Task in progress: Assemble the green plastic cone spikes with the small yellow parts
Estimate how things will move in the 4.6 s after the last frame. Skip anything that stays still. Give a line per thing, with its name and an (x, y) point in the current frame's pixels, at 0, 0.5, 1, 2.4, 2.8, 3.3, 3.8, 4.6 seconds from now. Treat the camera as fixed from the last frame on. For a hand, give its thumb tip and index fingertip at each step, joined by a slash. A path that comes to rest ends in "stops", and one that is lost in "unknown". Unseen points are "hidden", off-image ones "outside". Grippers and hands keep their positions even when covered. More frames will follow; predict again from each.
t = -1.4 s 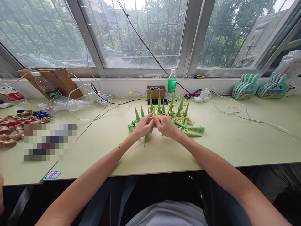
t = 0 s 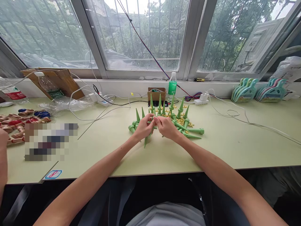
green plastic cone spike: (152, 127) (153, 121) (154, 118) (157, 121) (157, 116) (157, 118) (156, 120) (158, 120)
left hand: (157, 119)/(156, 120) (156, 119)/(156, 118) (158, 119)/(158, 115) (158, 123)/(158, 120) (159, 119)/(155, 112) (156, 115)/(156, 123) (157, 118)/(155, 122) (159, 123)/(157, 126)
right hand: (154, 118)/(159, 126) (156, 115)/(159, 127) (157, 113)/(160, 125) (159, 115)/(163, 123) (160, 111)/(163, 121) (159, 112)/(162, 121) (158, 113)/(162, 120) (158, 118)/(164, 122)

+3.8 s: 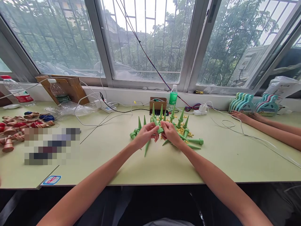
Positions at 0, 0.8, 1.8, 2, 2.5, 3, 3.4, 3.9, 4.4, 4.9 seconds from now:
right hand: (161, 122)/(164, 129) (160, 126)/(166, 131) (160, 123)/(165, 131) (160, 123)/(165, 131) (160, 123)/(164, 131) (160, 123)/(166, 131) (160, 123)/(166, 132) (158, 125)/(164, 132) (155, 129)/(163, 133) (155, 130)/(162, 134)

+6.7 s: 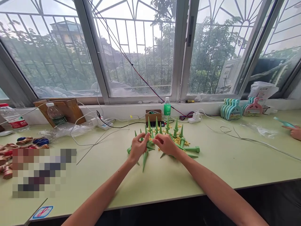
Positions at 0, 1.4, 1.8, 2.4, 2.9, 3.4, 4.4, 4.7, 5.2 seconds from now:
green plastic cone spike: (150, 144) (153, 149) (153, 149) (153, 149) (153, 149) (153, 149) (153, 149) (153, 149) (152, 142)
small yellow plastic part: (153, 140) hidden hidden hidden (158, 140) (154, 137) (153, 137) (154, 135) (156, 134)
left hand: (151, 134)/(148, 140) (158, 143)/(153, 144) (156, 140)/(151, 146) (159, 144)/(153, 152) (158, 144)/(152, 152) (153, 139)/(153, 142) (152, 138)/(151, 145) (147, 136)/(149, 138) (157, 144)/(154, 136)
right hand: (153, 139)/(158, 144) (162, 147)/(161, 149) (161, 147)/(161, 149) (161, 148)/(163, 150) (160, 139)/(160, 142) (155, 138)/(154, 139) (155, 138)/(153, 139) (155, 137)/(154, 138) (158, 135)/(156, 136)

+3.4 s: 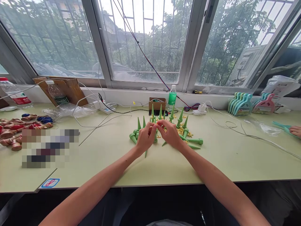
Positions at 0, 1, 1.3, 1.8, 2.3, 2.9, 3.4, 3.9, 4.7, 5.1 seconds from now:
green plastic cone spike: (155, 138) (155, 138) (155, 138) (154, 130) (154, 132) (155, 129) (151, 127) stops
left hand: (156, 127)/(156, 130) (154, 125)/(153, 133) (150, 123)/(152, 126) (159, 132)/(157, 124) (158, 133)/(159, 130) (158, 134)/(158, 134) (157, 127)/(155, 128) stops

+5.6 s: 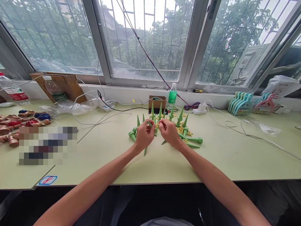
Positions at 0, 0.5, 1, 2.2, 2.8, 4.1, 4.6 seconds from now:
right hand: (161, 123)/(160, 127) (160, 125)/(160, 129) (158, 124)/(157, 127) (157, 125)/(156, 128) stops

